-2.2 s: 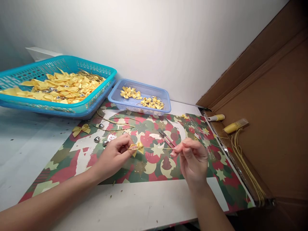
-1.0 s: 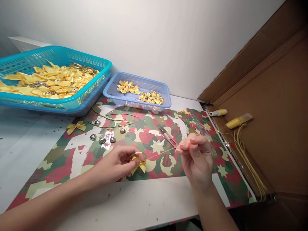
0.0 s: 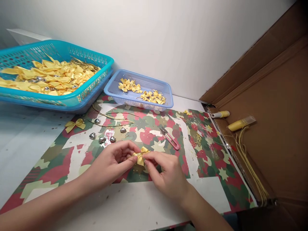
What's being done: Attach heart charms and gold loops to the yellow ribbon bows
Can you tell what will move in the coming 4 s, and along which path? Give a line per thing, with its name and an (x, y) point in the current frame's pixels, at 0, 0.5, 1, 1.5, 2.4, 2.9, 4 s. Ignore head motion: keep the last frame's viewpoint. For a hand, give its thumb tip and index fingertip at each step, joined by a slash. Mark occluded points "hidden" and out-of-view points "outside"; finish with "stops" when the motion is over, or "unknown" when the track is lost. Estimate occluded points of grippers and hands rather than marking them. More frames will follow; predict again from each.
thin gold cord: (137, 155) (136, 157) (138, 163) (137, 160) (139, 162) (137, 152) (136, 144)

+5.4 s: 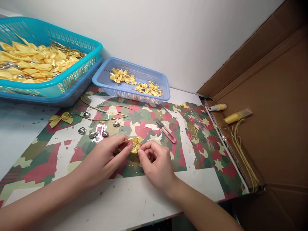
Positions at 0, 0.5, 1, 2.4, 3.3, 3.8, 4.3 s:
yellow ribbon bow: (135, 144) (136, 144) (135, 146) (134, 143) (132, 152) stops
thin gold cord: (130, 139) (131, 139) (130, 140) (127, 145) (125, 142) (126, 140) (125, 145)
left hand: (132, 144)/(124, 157) (134, 144)/(125, 157) (134, 146)/(125, 158) (130, 151)/(128, 158) (133, 147)/(131, 152) (133, 144)/(128, 150) (131, 149)/(129, 155)
right hand: (139, 152)/(141, 157) (139, 152)/(141, 156) (138, 152)/(140, 157) (138, 151)/(139, 155) (136, 155)/(135, 160) (137, 155)/(137, 159) (137, 155)/(138, 160)

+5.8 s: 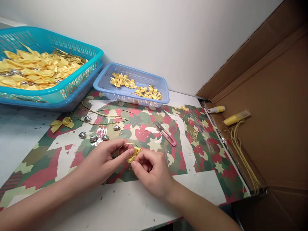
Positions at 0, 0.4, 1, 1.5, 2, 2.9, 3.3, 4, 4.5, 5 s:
yellow ribbon bow: (134, 154) (135, 154) (137, 154) (137, 153) (139, 151) (136, 145) (137, 145) (137, 147) (134, 142) (134, 142)
thin gold cord: (125, 146) (126, 147) (126, 146) (129, 146) (129, 149) (127, 148) (126, 149) (134, 152) (131, 145) (129, 146)
right hand: (132, 165)/(138, 171) (133, 168)/(139, 174) (136, 165)/(142, 173) (136, 165)/(143, 173) (136, 163)/(143, 171) (138, 156)/(136, 162) (138, 152)/(136, 157) (140, 149)/(137, 154) (151, 144)/(148, 150) (159, 156)/(159, 153)

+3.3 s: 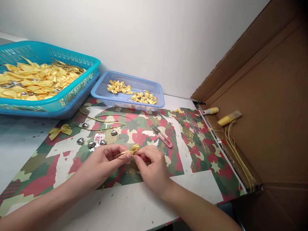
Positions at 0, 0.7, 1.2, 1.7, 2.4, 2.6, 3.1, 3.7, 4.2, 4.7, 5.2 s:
yellow ribbon bow: (134, 149) (134, 150) (131, 146) (131, 146) (134, 154) (134, 156) (130, 162) (141, 158) (139, 152) (139, 150) (138, 154)
thin gold cord: (124, 153) (131, 155) (128, 149) (126, 150) (142, 155) (143, 155) (144, 156) (148, 154) (142, 140) (146, 136) (140, 143)
left hand: (135, 155)/(128, 163) (129, 156)/(128, 163) (133, 150)/(127, 158) (132, 150)/(126, 158) (133, 159)/(125, 161) (133, 158)/(125, 162) (131, 164)/(116, 165) (140, 159)/(149, 146) (147, 127)/(145, 135) (142, 139)/(143, 137) (139, 132)/(142, 135)
right hand: (136, 155)/(133, 161) (137, 153)/(134, 157) (147, 147)/(144, 153) (153, 157)/(154, 155) (174, 135)/(171, 136) (171, 132)/(168, 136) (174, 148)/(168, 154) (162, 144)/(157, 148) (147, 143)/(143, 147) (159, 130)/(154, 133) (147, 141)/(142, 146)

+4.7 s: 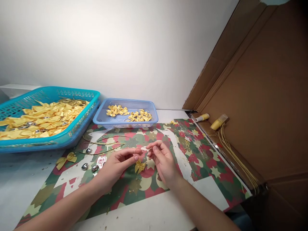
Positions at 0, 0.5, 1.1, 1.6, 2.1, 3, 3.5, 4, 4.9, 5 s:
yellow ribbon bow: (140, 166) (139, 169) (141, 170) (140, 172) (138, 174) (139, 174) (139, 174) (138, 177) (137, 171) (139, 171)
thin gold cord: (144, 152) (140, 159) (143, 161) (141, 163) (143, 161) (142, 162) (143, 163) stops
left hand: (141, 155)/(142, 153) (138, 149)/(141, 152) (144, 161)/(143, 167) (141, 161)/(137, 172) (142, 161)/(141, 165) (143, 159)/(141, 164) (144, 161)/(139, 167) (144, 164)/(138, 172) (141, 156)/(138, 166) (141, 155)/(135, 166)
right hand: (154, 145)/(151, 148) (145, 156)/(141, 161) (144, 158)/(140, 159) (143, 160)/(146, 165) (148, 156)/(147, 161) (145, 157)/(145, 162) (145, 157)/(146, 161) (144, 157)/(145, 161) (140, 159)/(141, 162) (140, 158)/(142, 163)

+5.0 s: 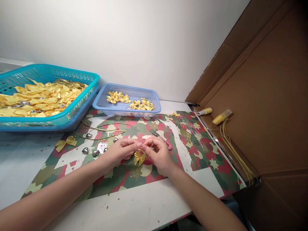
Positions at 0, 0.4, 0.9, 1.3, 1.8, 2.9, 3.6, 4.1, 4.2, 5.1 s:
yellow ribbon bow: (140, 158) (140, 158) (140, 154) (140, 154) (141, 155) (141, 151) (139, 149) (141, 152) stops
thin gold cord: (142, 153) (143, 150) (145, 145) (147, 143) (148, 142) (146, 140) (144, 142) (146, 145) stops
left hand: (143, 143)/(136, 154) (141, 142)/(137, 149) (144, 143)/(142, 150) (142, 141)/(141, 150) (145, 144)/(145, 142) (142, 137)/(141, 143) (143, 140)/(137, 144) (147, 144)/(140, 148) (148, 144)/(141, 147) (140, 146)/(137, 149)
right hand: (142, 146)/(143, 151) (143, 145)/(144, 151) (149, 140)/(149, 145) (156, 136)/(156, 140) (151, 141)/(151, 144) (154, 136)/(155, 140) (151, 145)/(151, 148) (148, 145)/(147, 144) (146, 147)/(146, 145) (146, 142)/(146, 147)

